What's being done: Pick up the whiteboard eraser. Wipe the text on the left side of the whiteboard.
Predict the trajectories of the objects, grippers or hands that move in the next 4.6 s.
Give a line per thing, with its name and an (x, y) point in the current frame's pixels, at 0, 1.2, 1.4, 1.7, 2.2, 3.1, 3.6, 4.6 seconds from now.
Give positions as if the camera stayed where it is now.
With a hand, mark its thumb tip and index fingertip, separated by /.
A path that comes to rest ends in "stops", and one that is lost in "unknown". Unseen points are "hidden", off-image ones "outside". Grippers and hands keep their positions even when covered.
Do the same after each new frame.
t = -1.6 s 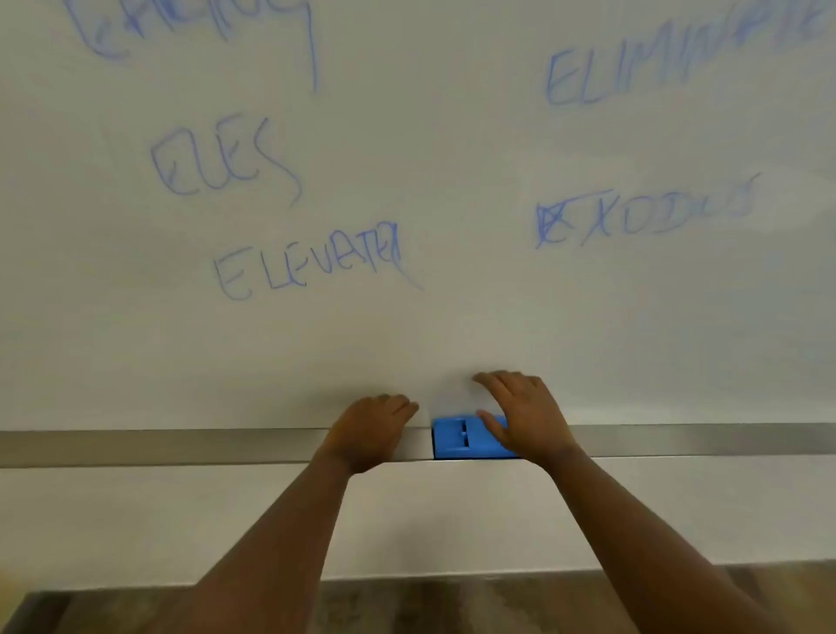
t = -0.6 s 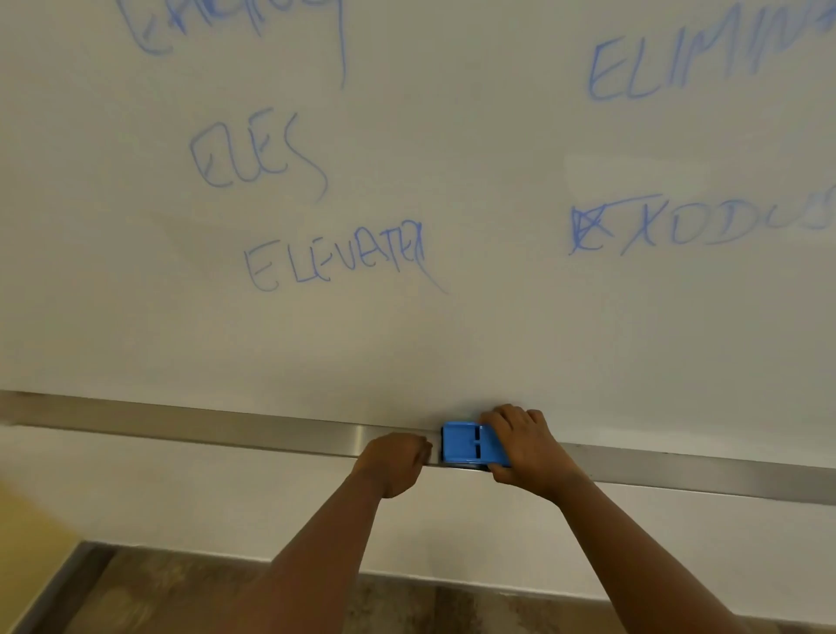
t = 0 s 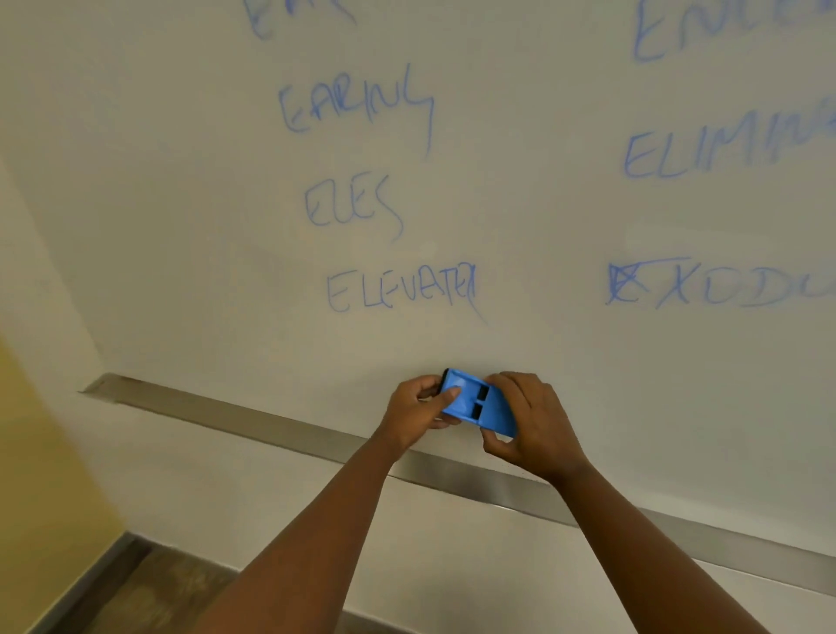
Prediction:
blue whiteboard eraser: (489, 407) (449, 302) (479, 282) (418, 292) (410, 293) (404, 294) (374, 306) (356, 309)
left hand: (456, 390)/(457, 388) (284, 200)/(257, 157) (286, 202)/(256, 157) (285, 206)/(258, 158) (284, 208)/(257, 160) stops
right hand: (482, 434)/(488, 381) (444, 313)/(471, 275) (469, 286)/(518, 257) (415, 299)/(449, 266) (407, 300)/(441, 270) (404, 303)/(426, 268) (383, 317)/(378, 277) (358, 317)/(342, 278)

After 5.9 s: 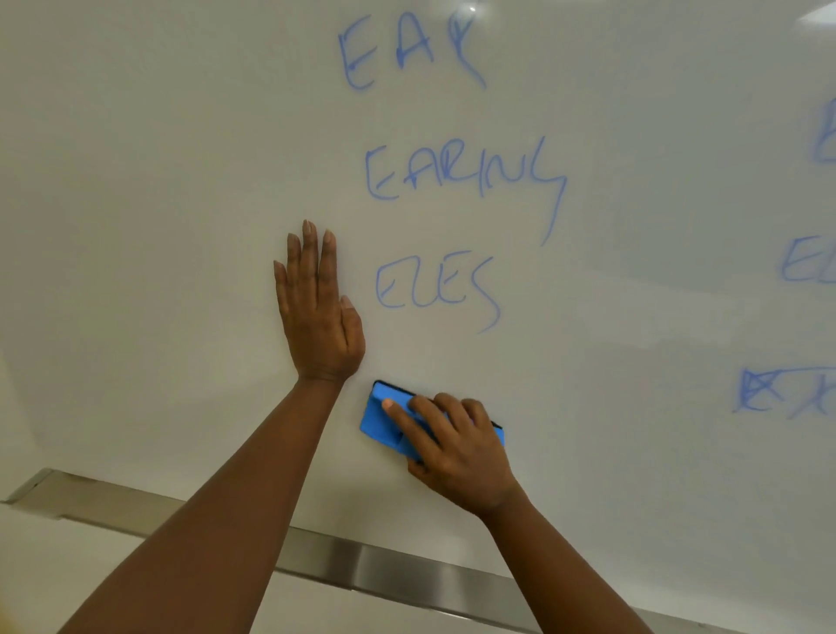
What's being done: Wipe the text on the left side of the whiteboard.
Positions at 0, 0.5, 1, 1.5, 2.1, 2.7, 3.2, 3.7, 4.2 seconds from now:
blue whiteboard eraser: (432, 429) (574, 301) (474, 291) (501, 279) (500, 276) (500, 275) (452, 294) (440, 296) (430, 342)
left hand: (340, 293)/(317, 230) (338, 291)/(318, 230) (340, 292)/(318, 232) (339, 293)/(320, 232) (339, 295)/(322, 234) (339, 295)/(321, 236) (339, 295)/(322, 235) (337, 301)/(318, 236) (319, 310)/(307, 238)
right hand: (411, 435)/(393, 394) (550, 308)/(617, 270) (460, 312)/(488, 266) (491, 297)/(528, 250) (490, 291)/(523, 249) (489, 291)/(520, 247) (444, 309)/(460, 267) (442, 305)/(435, 267) (429, 349)/(412, 319)

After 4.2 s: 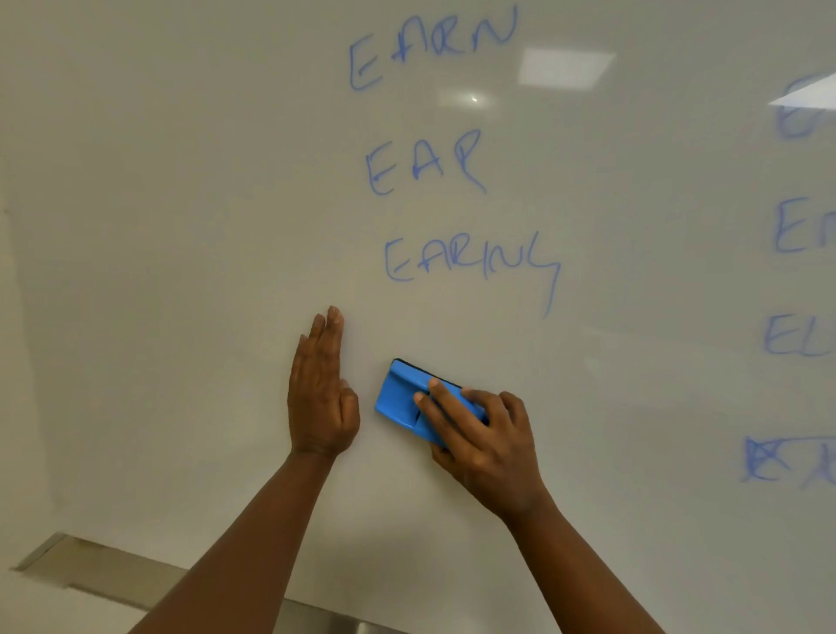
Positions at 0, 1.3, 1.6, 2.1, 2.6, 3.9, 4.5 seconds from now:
blue whiteboard eraser: (441, 410) (527, 302) (570, 248) (554, 249) (534, 276) (520, 279) (480, 253)
left hand: (338, 379)/(330, 314) (346, 249)/(317, 196) (343, 253)/(316, 195) (342, 259)/(316, 198) (343, 260)/(317, 198) (341, 264)/(319, 203) (341, 266)/(320, 206)
right hand: (441, 416)/(424, 388) (521, 321)/(546, 263) (557, 268)/(604, 207) (550, 273)/(578, 209) (535, 295)/(550, 229) (516, 300)/(534, 236) (482, 276)/(498, 217)

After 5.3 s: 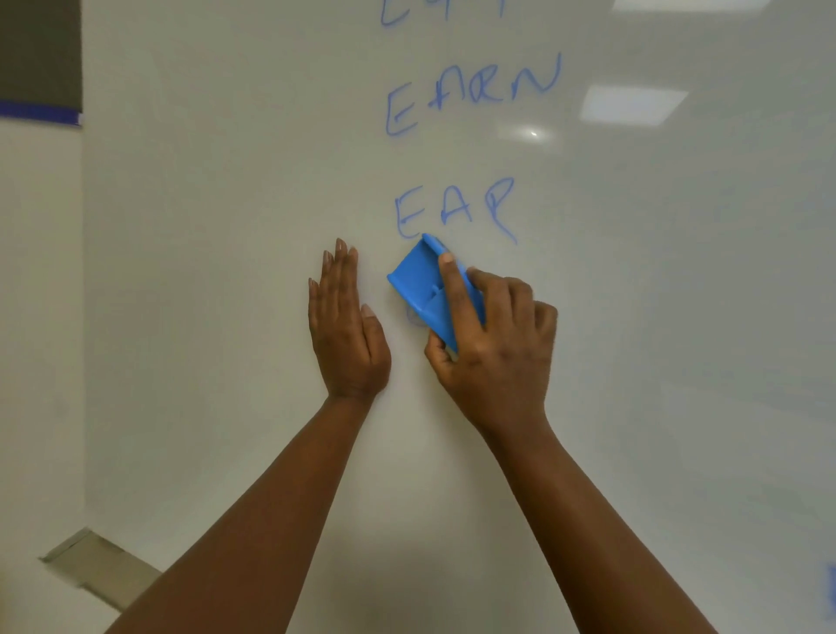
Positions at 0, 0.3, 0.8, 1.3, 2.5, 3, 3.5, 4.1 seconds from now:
blue whiteboard eraser: (441, 297) (450, 321) (431, 338) (530, 297) (511, 187) (479, 220) (437, 227) (455, 250)
left hand: (358, 301)/(344, 248) (356, 304)/(337, 252) (349, 298)/(336, 252) (339, 279)/(323, 220) (353, 231)/(333, 172) (353, 232)/(335, 174) (350, 237)/(325, 175) (344, 248)/(321, 178)
right hand: (457, 321)/(464, 257) (465, 341)/(466, 277) (451, 356)/(438, 294) (536, 320)/(555, 253) (514, 225)/(541, 143) (488, 247)/(503, 171) (448, 251)/(449, 177) (472, 271)/(458, 202)

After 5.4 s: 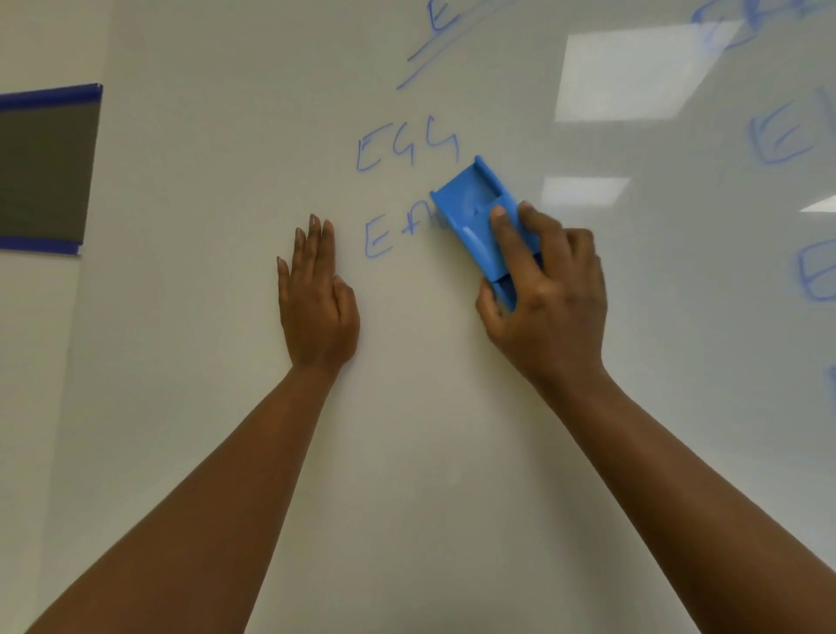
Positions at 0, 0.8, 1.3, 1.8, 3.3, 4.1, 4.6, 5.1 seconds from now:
blue whiteboard eraser: (494, 229) (504, 225) (468, 218) (433, 243) (527, 204) (532, 187) (413, 162) (457, 133)
left hand: (327, 285)/(317, 220) (324, 290)/(317, 226) (322, 292)/(317, 228) (323, 294)/(316, 232) (327, 283)/(293, 225) (342, 238)/(313, 178) (337, 236)/(321, 182) (336, 241)/(323, 185)
right hand: (498, 277)/(506, 212) (517, 266)/(516, 204) (484, 257)/(480, 196) (452, 277)/(442, 221) (539, 248)/(542, 183) (546, 241)/(555, 174) (439, 211)/(433, 152) (473, 188)/(477, 122)

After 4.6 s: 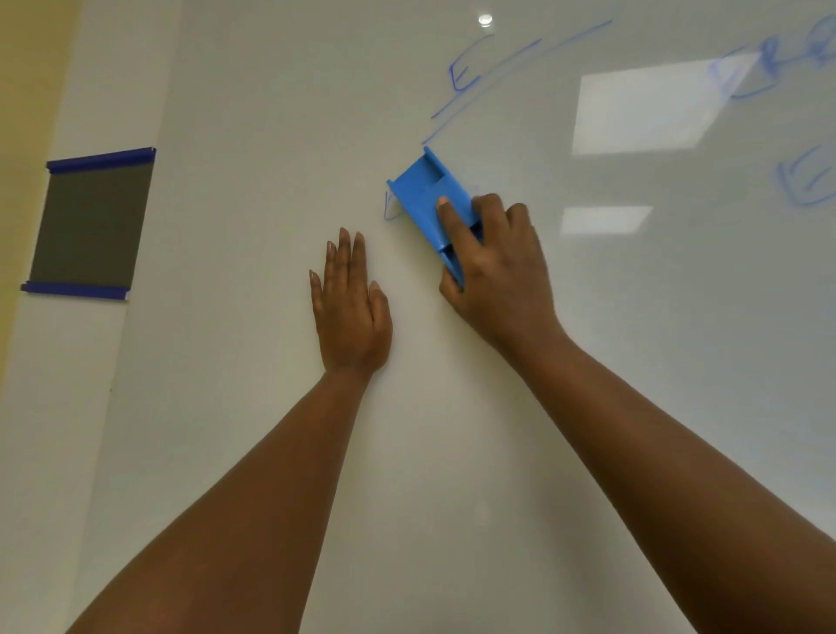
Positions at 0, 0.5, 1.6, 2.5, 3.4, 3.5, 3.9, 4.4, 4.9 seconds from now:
blue whiteboard eraser: (440, 214) (482, 187) (410, 215) (436, 198) (563, 133) (557, 143) (498, 263) (623, 155) (635, 66)
left hand: (366, 284)/(351, 233) (365, 288)/(353, 236) (363, 286)/(347, 236) (361, 284)/(336, 233) (360, 294)/(353, 239) (356, 293)/(352, 240) (365, 289)/(355, 241) (419, 225)/(401, 171) (427, 228)/(407, 174)
right hand: (465, 259)/(459, 205) (499, 237)/(501, 176) (433, 256)/(417, 198) (458, 241)/(446, 185) (571, 184)/(586, 110) (563, 197)/(573, 124) (527, 314)/(506, 251) (639, 216)/(647, 143) (634, 115)/(649, 52)

